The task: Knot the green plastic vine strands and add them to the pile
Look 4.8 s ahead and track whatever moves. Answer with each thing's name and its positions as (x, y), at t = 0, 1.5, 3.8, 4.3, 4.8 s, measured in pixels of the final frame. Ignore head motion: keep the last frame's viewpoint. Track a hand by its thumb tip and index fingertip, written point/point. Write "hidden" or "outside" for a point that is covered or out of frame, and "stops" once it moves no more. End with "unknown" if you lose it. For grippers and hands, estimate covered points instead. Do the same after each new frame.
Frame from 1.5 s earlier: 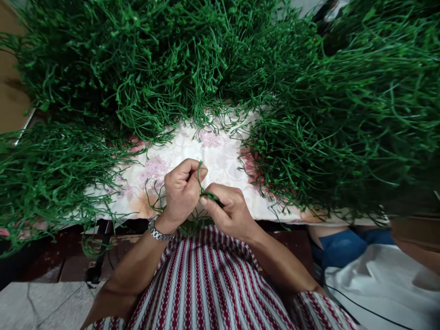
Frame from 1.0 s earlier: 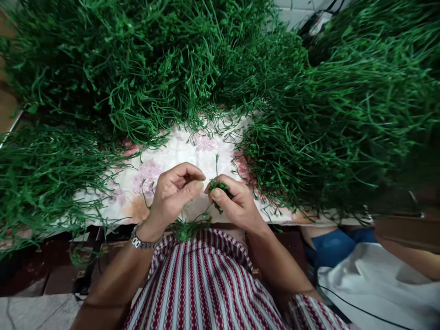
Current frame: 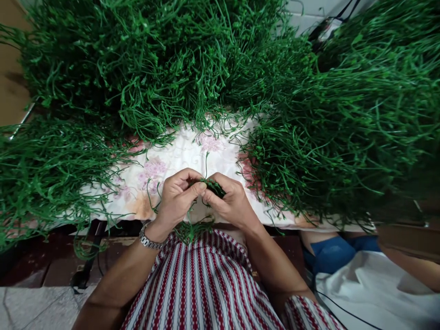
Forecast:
green plastic vine strand: (203, 198) (192, 228) (176, 218) (165, 240) (190, 200)
left hand: (206, 183)/(203, 183) (191, 224)/(179, 229) (166, 175)/(169, 176) (159, 200)/(166, 197) (130, 222)/(155, 204)
right hand: (202, 190)/(212, 196) (233, 206)/(224, 215) unknown

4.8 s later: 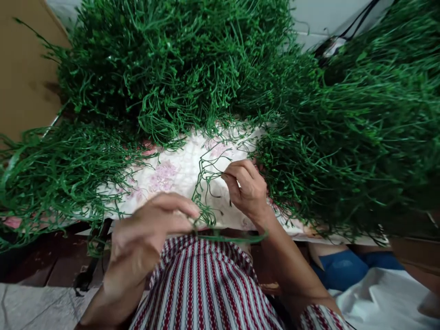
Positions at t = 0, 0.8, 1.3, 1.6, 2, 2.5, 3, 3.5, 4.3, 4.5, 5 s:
green plastic vine strand: (205, 202) (196, 196) (205, 206) (205, 208) (203, 213) (201, 222) (202, 228) (201, 225) (205, 218) (197, 232) (199, 210)
left hand: (159, 217)/(179, 203) (192, 185)/(193, 190) (196, 194)/(204, 190) (195, 195)/(203, 200) (197, 194)/(204, 196) (198, 201)/(204, 210) (196, 206)/(199, 217) (200, 214)/(200, 227) (199, 197)/(203, 205) (194, 205)/(198, 217) (202, 190)/(204, 195)
right hand: (226, 175)/(222, 177) (239, 182)/(233, 172) (207, 194)/(206, 191) (210, 193)/(210, 194) (213, 188)/(214, 191) (208, 201)/(205, 197) (208, 208)/(215, 212) (213, 215)/(214, 218) (207, 199)/(207, 205) (208, 208)/(214, 214) (220, 189)/(218, 194)

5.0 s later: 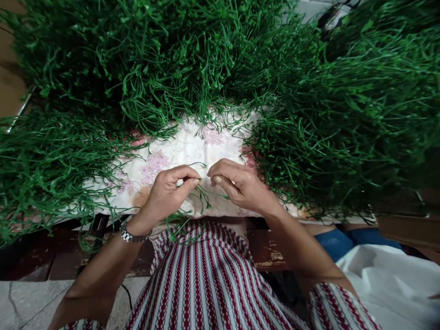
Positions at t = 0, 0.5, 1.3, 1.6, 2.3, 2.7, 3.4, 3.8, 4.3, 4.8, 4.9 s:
green plastic vine strand: (194, 200) (193, 201) (191, 199) (196, 211) (194, 200) (195, 197) (197, 203) (197, 208) (195, 211) (191, 202) (191, 201)
left hand: (196, 179)/(199, 183) (197, 176)/(201, 177) (198, 194)/(196, 197) (198, 206)/(191, 216) (201, 184)/(200, 187) (194, 182)/(197, 183) (196, 187)/(198, 187) (194, 197)/(195, 205) (188, 200)/(190, 208) (196, 175)/(195, 176) (196, 173)/(196, 175)
right hand: (215, 177)/(213, 182) (201, 184)/(201, 188) (202, 194)/(201, 196) (207, 207)/(211, 216) (203, 182)/(202, 184) (205, 186)/(203, 183) (205, 192)/(200, 194) (207, 201)/(209, 210) (212, 205)/(213, 213) (198, 186)/(196, 182) (196, 188)/(196, 179)

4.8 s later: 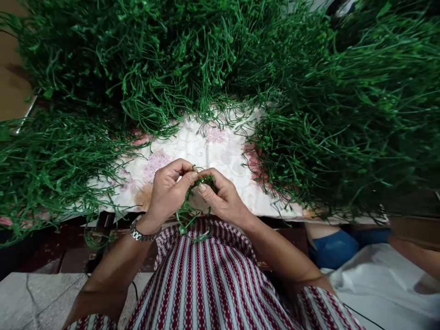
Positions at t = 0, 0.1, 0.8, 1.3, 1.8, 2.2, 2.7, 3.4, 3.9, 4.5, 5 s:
green plastic vine strand: (190, 202) (191, 201) (190, 213) (167, 208) (166, 211) (175, 217) (187, 208) (205, 179) (199, 187) (202, 213) (213, 280)
small bunch of green vine sprigs: (208, 182) (205, 183) (202, 195) (214, 178) (189, 173) hidden outside hidden hidden hidden hidden
left hand: (195, 174)/(195, 176) (196, 173)/(196, 174) (198, 178)/(193, 180) (169, 170)/(164, 171) (166, 173)/(164, 174) (172, 176)/(171, 176) (175, 165)/(175, 167) (195, 176)/(194, 170) (193, 182)/(193, 187) (197, 208)/(198, 218) (182, 262)/(179, 280)
right hand: (198, 186)/(196, 181) (196, 188)/(196, 179) (198, 198)/(196, 201) (206, 182)/(206, 184) (200, 172)/(193, 170) unknown

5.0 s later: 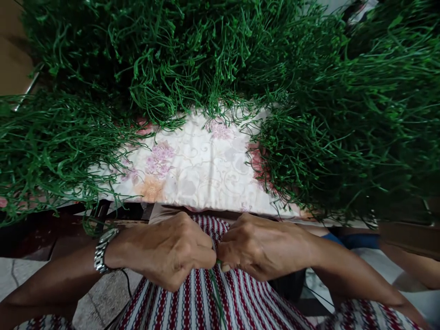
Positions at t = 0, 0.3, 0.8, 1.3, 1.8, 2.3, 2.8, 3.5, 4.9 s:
green plastic vine strand: (216, 270) (219, 270) (202, 192) (201, 200) (206, 186) (195, 191) (198, 187) (205, 196) (179, 173)
left hand: (185, 253)/(183, 269) (181, 254)/(176, 274) (203, 182)/(200, 186) (200, 179)/(197, 185) (191, 162)/(191, 164) (201, 173)/(199, 176) (200, 174)/(199, 176) (208, 174)/(207, 175) (186, 159)/(183, 161)
right hand: (229, 258)/(230, 272) (240, 257)/(243, 274) (219, 179)/(212, 177) (204, 197)/(203, 204) (228, 198)/(226, 210) (198, 191)/(197, 183) (197, 195)/(204, 200) (198, 194)/(202, 202) unknown

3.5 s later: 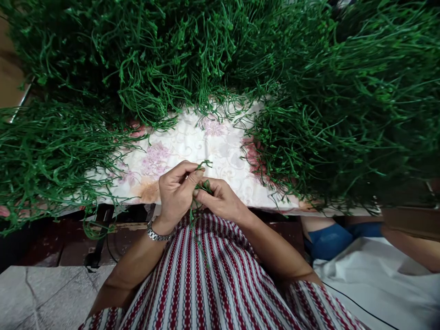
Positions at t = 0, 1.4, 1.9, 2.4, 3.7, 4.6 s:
green plastic vine strand: (199, 192) (172, 171) hidden hidden hidden hidden
green plastic vine strand: hidden hidden hidden hidden outside (201, 173)
left hand: (201, 170)/(200, 171) (177, 157)/(175, 159) unknown

